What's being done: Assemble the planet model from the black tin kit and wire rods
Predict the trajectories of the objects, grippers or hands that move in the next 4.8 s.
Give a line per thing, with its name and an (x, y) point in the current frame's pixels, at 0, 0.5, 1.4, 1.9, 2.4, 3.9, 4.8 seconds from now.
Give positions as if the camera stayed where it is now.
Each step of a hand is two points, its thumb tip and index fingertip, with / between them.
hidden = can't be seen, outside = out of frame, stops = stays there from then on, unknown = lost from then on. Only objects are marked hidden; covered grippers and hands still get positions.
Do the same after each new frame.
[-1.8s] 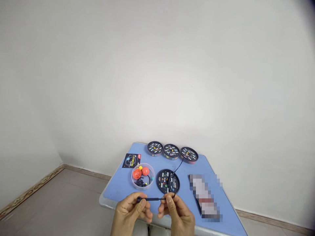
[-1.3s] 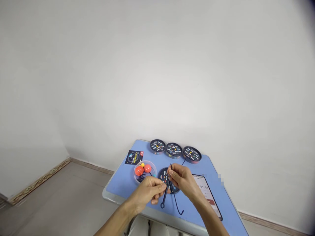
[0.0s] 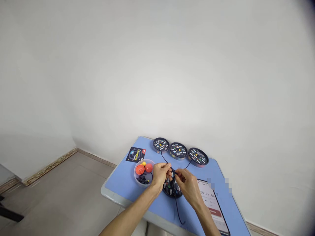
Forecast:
long black sleeve with ring end: hidden hidden hidden hidden hidden (146, 187) (137, 209)
curved black rod: hidden hidden hidden hidden hidden (175, 206) (160, 212)
left hand: (174, 161)/(171, 170) (173, 168)/(174, 174) (139, 171)/(142, 174) (138, 169)/(141, 174) (136, 170)/(140, 176) (145, 177)/(150, 172) (135, 191)/(138, 193)
right hand: (177, 174)/(173, 175) (178, 179)/(175, 185) (178, 177)/(175, 177) (148, 172)/(150, 169) unknown

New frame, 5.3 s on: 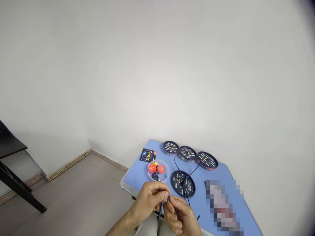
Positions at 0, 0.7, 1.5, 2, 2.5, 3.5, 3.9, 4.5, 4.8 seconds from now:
long black sleeve with ring end: (161, 210) (165, 192) (162, 194) (162, 193) (164, 194) (163, 191) (168, 194) stops
curved black rod: (170, 199) (186, 196) (185, 200) (185, 204) (185, 204) (200, 201) (191, 203) stops
left hand: (171, 191)/(171, 194) (164, 184)/(165, 179) (158, 188)/(157, 185) (158, 188)/(157, 186) (159, 189)/(158, 187) (159, 188)/(159, 187) (161, 190)/(162, 189) stops
right hand: (171, 195)/(172, 210) (185, 196)/(179, 196) unknown

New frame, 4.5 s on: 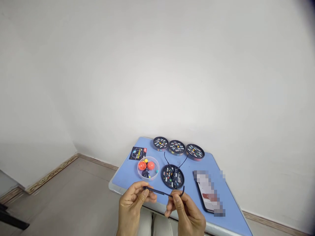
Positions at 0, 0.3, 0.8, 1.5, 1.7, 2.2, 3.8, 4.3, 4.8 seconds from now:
long black sleeve with ring end: (155, 191) (155, 191) (157, 191) (158, 188) (160, 188) (164, 193) (174, 200) (176, 180) (179, 170)
curved black rod: (176, 196) (175, 196) (176, 196) (175, 190) (178, 189) (182, 193) hidden (193, 188) (193, 177)
left hand: (148, 187)/(148, 185) (148, 187)/(148, 185) (150, 188)/(150, 185) (154, 188)/(153, 179) (153, 188)/(154, 183) (156, 193)/(158, 188) (169, 197)/(173, 196) (173, 180)/(175, 172) (173, 169)/(177, 165)
right hand: (176, 194)/(170, 196) (176, 194)/(170, 196) (175, 194)/(170, 196) (174, 188)/(170, 190) (176, 188)/(172, 189) (177, 192)/(174, 191) unknown

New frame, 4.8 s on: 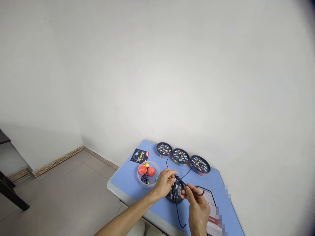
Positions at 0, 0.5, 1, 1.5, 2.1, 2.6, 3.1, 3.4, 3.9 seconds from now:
long black sleeve with ring end: (181, 182) (181, 183) (182, 184) (181, 185) (180, 189) stops
curved black rod: (196, 193) (195, 196) (196, 198) (193, 201) stops
left hand: (175, 179)/(180, 175) (174, 179)/(181, 180) (174, 180)/(181, 181) (173, 183)/(177, 185) (174, 183)/(176, 187) (171, 183)/(177, 179) (141, 171)/(148, 171) (138, 170)/(145, 170) (135, 170)/(141, 170)
right hand: (186, 186)/(187, 186) (186, 189)/(187, 188) (186, 189)/(187, 188) (184, 192)/(185, 192) (192, 210)/(195, 204) unknown

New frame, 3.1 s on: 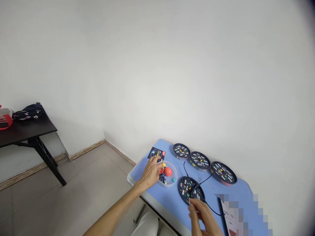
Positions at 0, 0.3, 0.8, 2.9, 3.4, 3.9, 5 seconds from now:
short curved black rod: hidden hidden hidden hidden (200, 200) (187, 201) (178, 197)
short black sleeve with ring end: hidden hidden hidden hidden (173, 174) (173, 186) (168, 194)
left hand: (158, 169)/(165, 170) (155, 168)/(162, 168) (152, 167)/(158, 168) (168, 179)/(173, 184) (171, 177)/(173, 179) (177, 192)/(177, 189) (170, 197)/(169, 205)
right hand: (187, 200)/(185, 197) (170, 179)/(166, 181) (164, 173)/(164, 174) unknown

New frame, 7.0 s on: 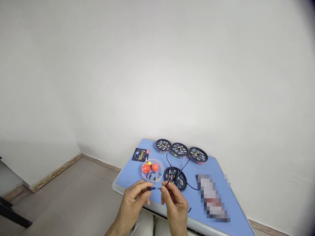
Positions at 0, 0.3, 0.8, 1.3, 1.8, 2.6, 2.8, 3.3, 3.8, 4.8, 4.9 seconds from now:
right hand: (162, 187)/(161, 184) (162, 188)/(160, 186) (162, 186)/(159, 185) (162, 187)/(160, 187) (162, 189)/(160, 189) (162, 188)/(160, 189) (163, 188)/(161, 189) (163, 188)/(160, 189) (162, 188)/(159, 189) (164, 187)/(160, 192) (164, 186)/(160, 192)

